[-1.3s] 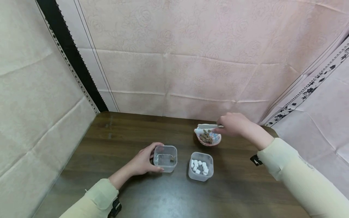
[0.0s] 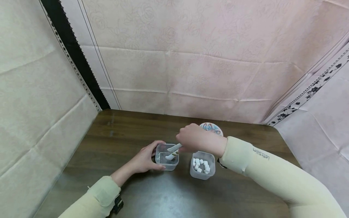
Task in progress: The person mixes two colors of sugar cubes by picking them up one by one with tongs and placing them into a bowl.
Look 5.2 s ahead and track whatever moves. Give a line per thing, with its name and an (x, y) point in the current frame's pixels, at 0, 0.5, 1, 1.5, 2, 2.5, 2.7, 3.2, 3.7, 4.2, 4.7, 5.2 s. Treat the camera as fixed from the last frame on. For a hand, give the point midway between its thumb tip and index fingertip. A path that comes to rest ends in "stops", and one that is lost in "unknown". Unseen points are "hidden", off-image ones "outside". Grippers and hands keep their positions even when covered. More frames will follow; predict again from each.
small white tongs with leaf pattern: (174, 151) (171, 152) (172, 155) (172, 154) (177, 146) (189, 141) (197, 137) (215, 131) (221, 128) stops
right hand: (181, 149) (176, 148) (175, 150) (175, 149) (185, 146) (201, 142) (209, 140) (225, 134) (229, 131) (228, 132) stops

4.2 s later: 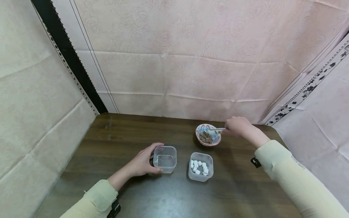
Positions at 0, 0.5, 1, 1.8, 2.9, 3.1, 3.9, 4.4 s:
small white tongs with leaf pattern: (218, 130) (217, 131) (218, 131) (216, 147) (216, 162) (215, 162) (210, 163) (208, 164)
left hand: (162, 157) (162, 157) (161, 155) (187, 157) (194, 162) stops
right hand: (225, 133) (224, 133) (225, 135) (226, 151) (225, 166) (225, 166) (220, 167) (216, 168)

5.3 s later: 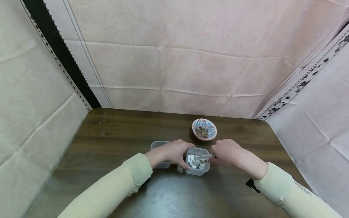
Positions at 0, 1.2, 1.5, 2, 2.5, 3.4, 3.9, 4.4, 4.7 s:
small white tongs with leaf pattern: (203, 159) (202, 161) (201, 163) (200, 162) (204, 159) (218, 144) (216, 132) (209, 128) (208, 128)
white sugar cube: hidden hidden hidden hidden hidden (205, 142) (205, 131) (198, 128) (197, 129)
right hand: (212, 161) (209, 164) (207, 164) (207, 163) (214, 161) (230, 150) (224, 136) (216, 131) (214, 132)

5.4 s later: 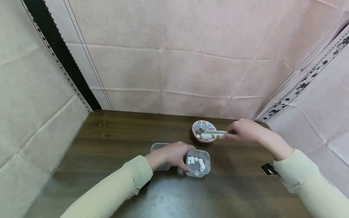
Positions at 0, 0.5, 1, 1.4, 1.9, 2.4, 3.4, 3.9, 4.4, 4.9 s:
small white tongs with leaf pattern: (215, 134) (212, 152) (205, 162) (204, 164) (203, 166) (205, 159) (216, 135) (213, 132) (211, 131) (215, 131)
right hand: (225, 139) (225, 154) (213, 164) (212, 165) (211, 166) (214, 160) (226, 139) (221, 135) (220, 134) (224, 134)

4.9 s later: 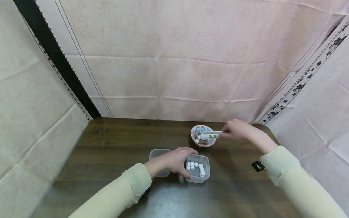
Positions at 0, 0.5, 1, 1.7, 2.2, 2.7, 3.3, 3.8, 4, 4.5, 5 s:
small white tongs with leaf pattern: (213, 134) (216, 148) (211, 163) (202, 164) (201, 165) (200, 167) (200, 165) (210, 156) (214, 149) (215, 136) (211, 133)
white sugar cube: hidden hidden hidden hidden hidden hidden hidden (197, 157) (200, 150) (203, 137) (202, 133)
right hand: (222, 138) (228, 152) (220, 166) (211, 167) (209, 167) (206, 167) (208, 166) (218, 159) (223, 153) (224, 140) (219, 134)

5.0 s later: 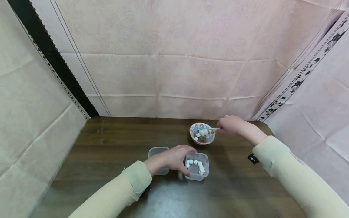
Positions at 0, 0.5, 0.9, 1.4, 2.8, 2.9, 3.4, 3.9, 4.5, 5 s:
small white tongs with leaf pattern: (210, 131) (207, 133) (207, 133) (208, 132) (206, 158) (205, 158) (200, 161) (199, 163) (198, 164) (196, 165)
white sugar cube: (201, 131) (199, 135) (201, 141) stops
right hand: (218, 132) (216, 134) (215, 137) (216, 137) (215, 162) (214, 162) (208, 162) (206, 165) stops

